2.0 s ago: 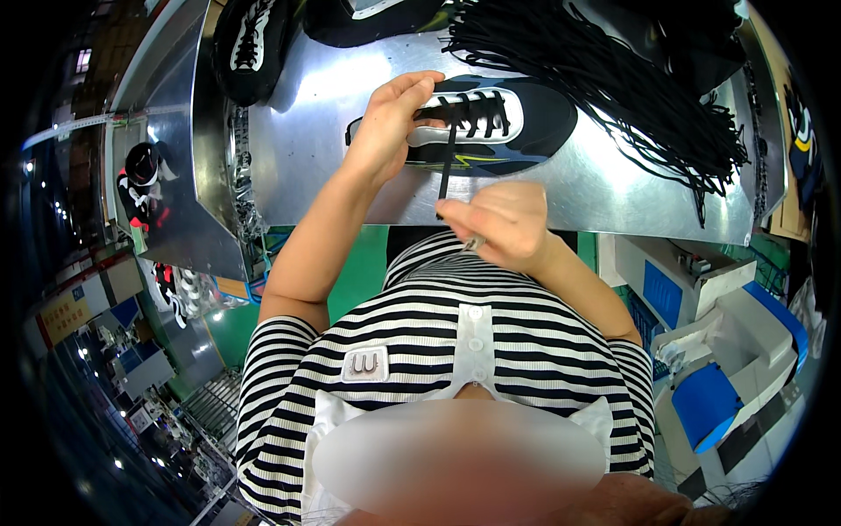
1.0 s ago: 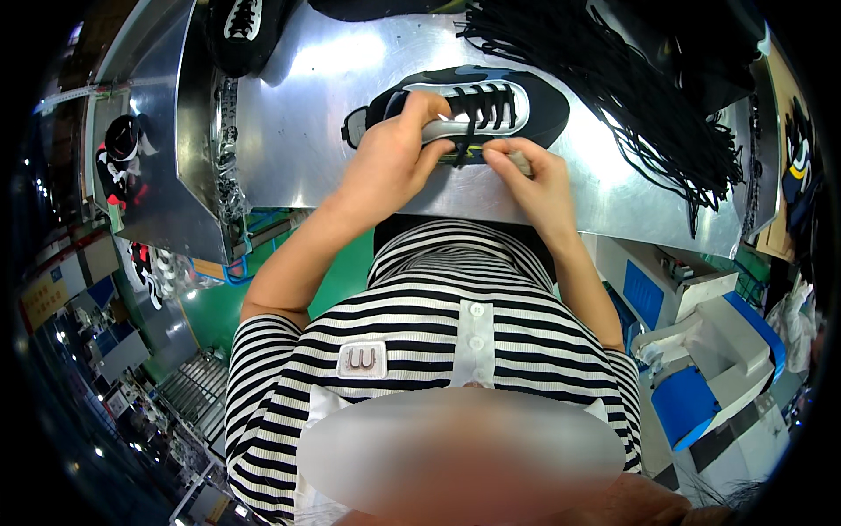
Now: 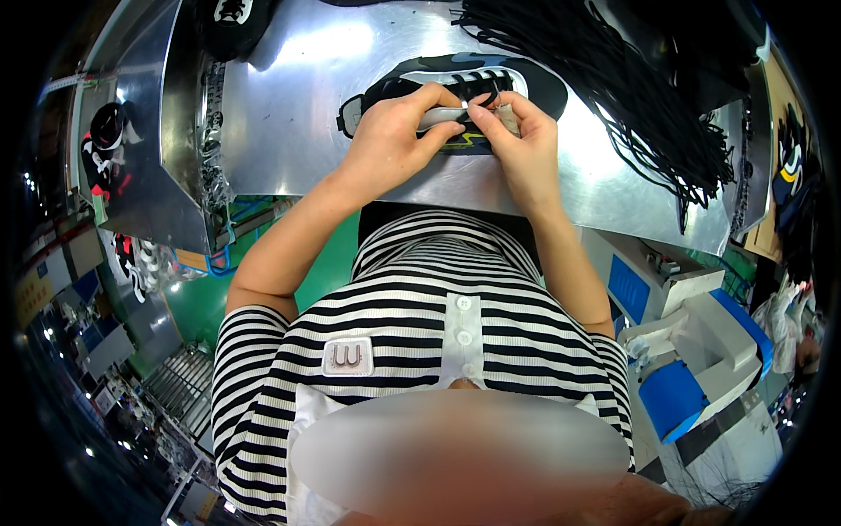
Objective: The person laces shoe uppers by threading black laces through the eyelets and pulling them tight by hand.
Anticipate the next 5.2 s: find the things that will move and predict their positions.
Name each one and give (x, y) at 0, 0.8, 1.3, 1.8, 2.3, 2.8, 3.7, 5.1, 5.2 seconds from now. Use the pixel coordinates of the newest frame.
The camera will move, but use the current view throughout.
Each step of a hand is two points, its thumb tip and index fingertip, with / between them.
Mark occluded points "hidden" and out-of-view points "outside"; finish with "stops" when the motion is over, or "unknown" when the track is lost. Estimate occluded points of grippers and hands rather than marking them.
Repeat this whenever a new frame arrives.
black and blue shoe upper: (460, 97) (458, 101) (469, 109) (470, 129) (459, 129) (461, 125) (459, 120) (424, 86) (368, 92)
small lacing awl: (507, 117) (495, 141) (491, 142) (523, 76) (526, 87) (522, 96) (507, 90) (570, 74) (510, 89)
black shoelace: (484, 99) (480, 96) (488, 109) (492, 133) (488, 128) (479, 123) (473, 129) (458, 86) (415, 93)
left hand: (457, 131)/(451, 108) (458, 129)/(456, 107) (461, 147)/(471, 125) (461, 174)/(430, 164) (465, 110)/(440, 120) (450, 75)/(451, 99) (466, 79)/(462, 102) (376, 87)/(399, 48) (356, 80)/(376, 42)
right hand: (472, 113)/(473, 110) (488, 140)/(495, 143) (491, 145)/(497, 145) (527, 80)/(520, 76) (515, 88)/(512, 82) (502, 98)/(500, 88) (484, 98)/(488, 94) (534, 61)/(550, 72) (509, 59)/(512, 71)

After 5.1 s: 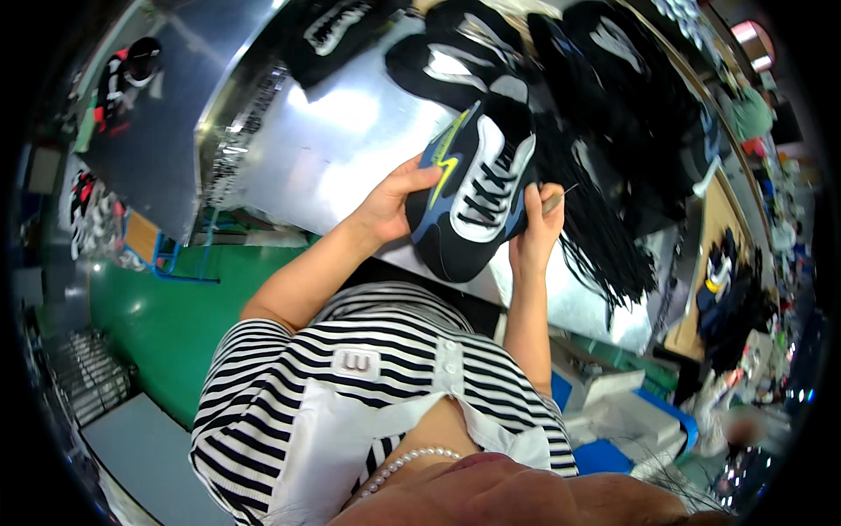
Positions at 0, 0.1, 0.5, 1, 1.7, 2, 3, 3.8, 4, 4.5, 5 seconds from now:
black and blue shoe upper: (478, 181) (455, 171) (341, 8) (340, 37) stops
black and blue shoe upper: (444, 71) (444, 71) (444, 71) (444, 71) (439, 168) (438, 189) (457, 176) (451, 198) (449, 188) (475, 167) (487, 147)
small lacing awl: (553, 201) (508, 202) (526, 192) (603, 136) hidden hidden (508, 211) (540, 200) (547, 197) (564, 192) (544, 201)
black shoelace: (491, 189) (475, 185) (391, 86) (336, 33) stops
black shoelace: hidden hidden hidden hidden hidden hidden (464, 250) (453, 249) (451, 249) (466, 224) (475, 210)
left hand: (437, 168)/(456, 147) (428, 157)/(442, 136) (336, 37)/(347, 26) (401, 53)/(392, 34) (458, 244)/(476, 220) (419, 172)/(409, 152) (481, 186)/(484, 195) (452, 211)/(463, 196) (458, 205)/(462, 198) (472, 187)/(473, 176) (468, 161)/(475, 149)
right hand: (532, 187)/(540, 197) (515, 181)/(514, 190) (511, 184)/(523, 186) (588, 131)/(589, 125) (665, 116)/(655, 96) (605, 272)/(602, 268) (486, 196)/(503, 194) (498, 212)/(497, 208) (476, 204)/(484, 196) (535, 182)/(549, 177) (448, 242)/(447, 250)

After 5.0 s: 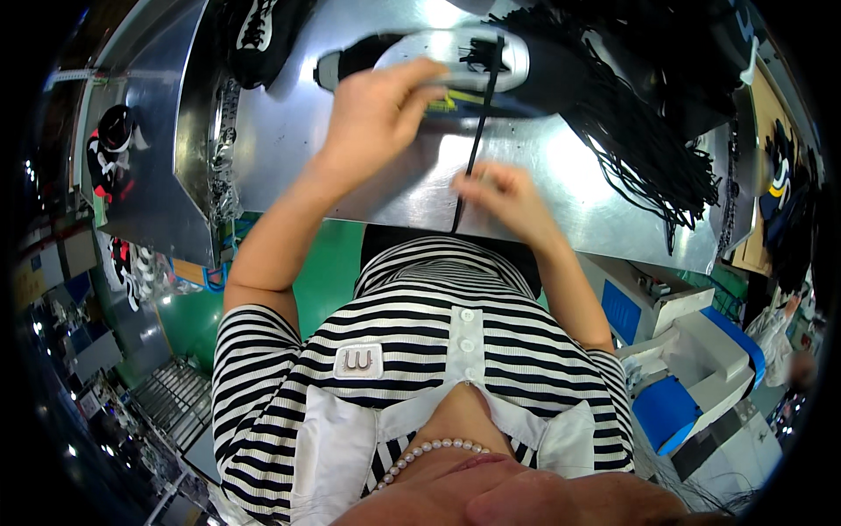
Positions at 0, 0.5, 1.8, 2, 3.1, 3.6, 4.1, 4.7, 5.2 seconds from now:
black and blue shoe upper: (453, 68) (431, 128) (434, 140) (435, 141) (443, 136) (451, 138) (450, 139) (450, 120) (468, 126)
small lacing awl: (556, 112) (530, 132) (511, 95) (512, 94) (504, 163) (496, 153) (525, 139) (561, 122) (566, 123)
black shoelace: (477, 142) (490, 174) (478, 121) (477, 121) (480, 122) (485, 130) (490, 125) (485, 184) (487, 192)
left hand: (437, 93)/(441, 76) (417, 148)/(425, 123) (462, 135)/(453, 133) (463, 135)/(454, 137) (481, 135)/(446, 140) (465, 155)/(472, 130) (464, 163)/(480, 142) (455, 146)/(455, 131) (477, 142)/(475, 144)
right hand: (456, 188)/(458, 197) (498, 133)/(496, 132) (481, 93)/(486, 79) (482, 90)/(488, 77) (495, 162)/(503, 157) (498, 156)/(506, 152) (485, 161)/(490, 152) (521, 134)/(545, 109) (534, 127)/(551, 112)

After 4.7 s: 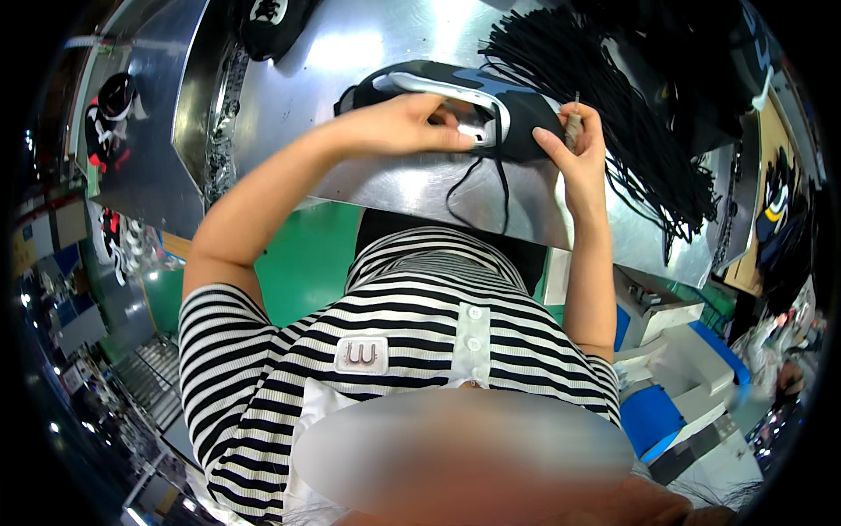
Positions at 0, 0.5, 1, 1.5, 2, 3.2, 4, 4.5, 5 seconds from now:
black and blue shoe upper: (463, 112) (471, 121) (487, 122) (488, 113) (487, 109) (463, 118) (459, 120) stops
small lacing awl: (574, 125) (578, 126) (581, 128) (597, 139) (571, 143) (512, 118) (509, 98) (506, 84) (529, 84)
black shoelace: (494, 178) (493, 187) (498, 174) (437, 63) (525, 113) (510, 109) (490, 125) (504, 141) (476, 80)
left hand: (469, 137)/(469, 122) (488, 136)/(486, 137) (479, 114)/(479, 108) (337, 31)/(336, 26) (458, 155)/(462, 156) (486, 109)/(477, 115) (469, 134)/(463, 130) (481, 124)/(477, 106) (329, 56)/(363, 21)
right hand: (534, 132)/(559, 110) (547, 127)/(564, 114) (561, 127)/(563, 125) (571, 136)/(581, 129) (551, 132)/(569, 132) (486, 114)/(506, 99) (487, 121)/(495, 120) (505, 94)/(499, 87) (522, 90)/(524, 84)

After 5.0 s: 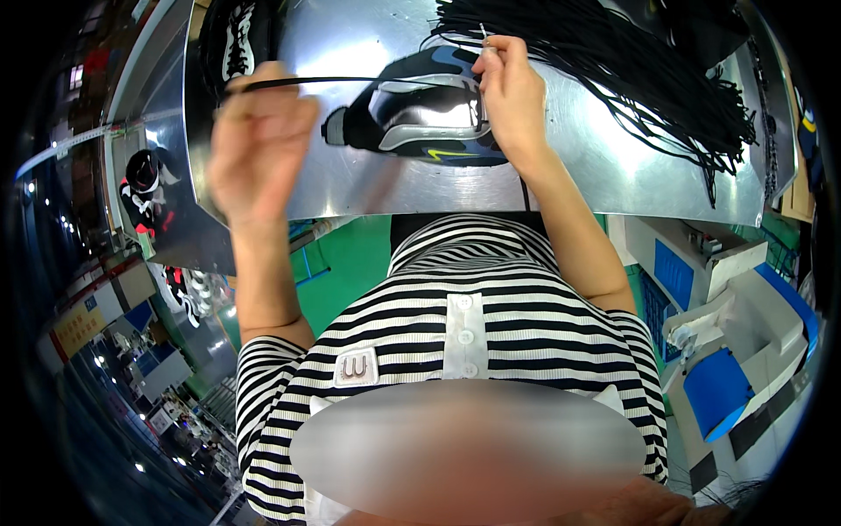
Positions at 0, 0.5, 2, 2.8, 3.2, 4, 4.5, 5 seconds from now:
black and blue shoe upper: (431, 112) (439, 109) (435, 136) (425, 139) (428, 134) (445, 120) (448, 94) (440, 85)
small lacing awl: (488, 45) (475, 129) (510, 74) (478, 123) (460, 126) (534, 109) (483, 230) (528, 115)
black shoelace: (368, 80) (451, 107) (444, 120) (432, 147) (433, 141) (464, 116) (476, 132) (483, 128)
left hand: (236, 127)/(247, 85) (439, 120)/(433, 106) (439, 170)/(438, 160) (434, 136)/(420, 105) (439, 140)/(435, 106) (421, 136)/(403, 88) (452, 113)/(446, 90) (458, 118)/(454, 103)
right hand: (482, 54)/(484, 46) (473, 138)/(478, 125) (467, 90)/(458, 57) (462, 133)/(464, 117) (461, 133)/(459, 109) (507, 118)/(524, 104) (488, 229)/(482, 219) (487, 115)/(496, 114)

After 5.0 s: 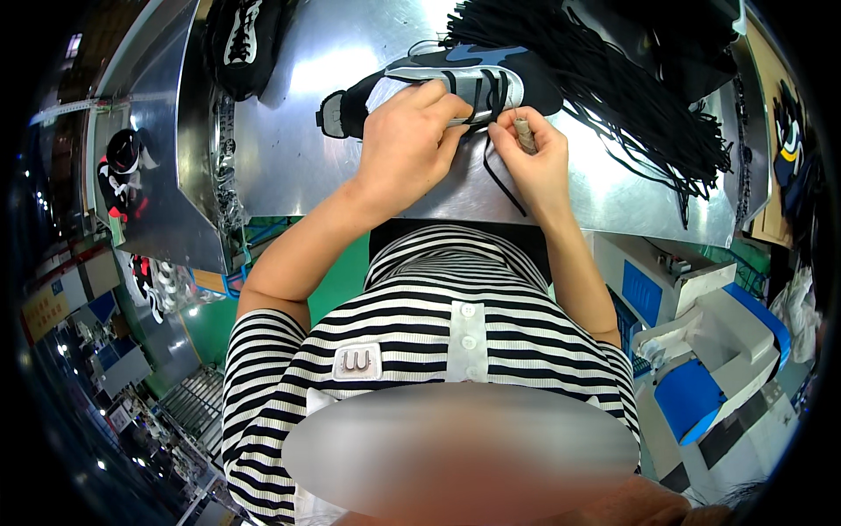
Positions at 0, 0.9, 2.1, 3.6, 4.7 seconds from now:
black and blue shoe upper: (449, 95) (435, 125) (455, 121) (465, 136) (448, 136)
small lacing awl: (524, 133) (517, 99) (492, 157) (597, 75) (504, 137)
black shoelace: (488, 138) (477, 112) (480, 119) (512, 115) (477, 141)
left hand: (461, 127)/(460, 113) (455, 142)/(457, 123) (466, 154)/(451, 139) (465, 167)/(471, 141) (464, 133)/(449, 108)
right hand: (486, 128)/(494, 129) (484, 94)/(482, 86) (488, 159)/(497, 159) (557, 74)/(553, 54) (493, 139)/(495, 130)

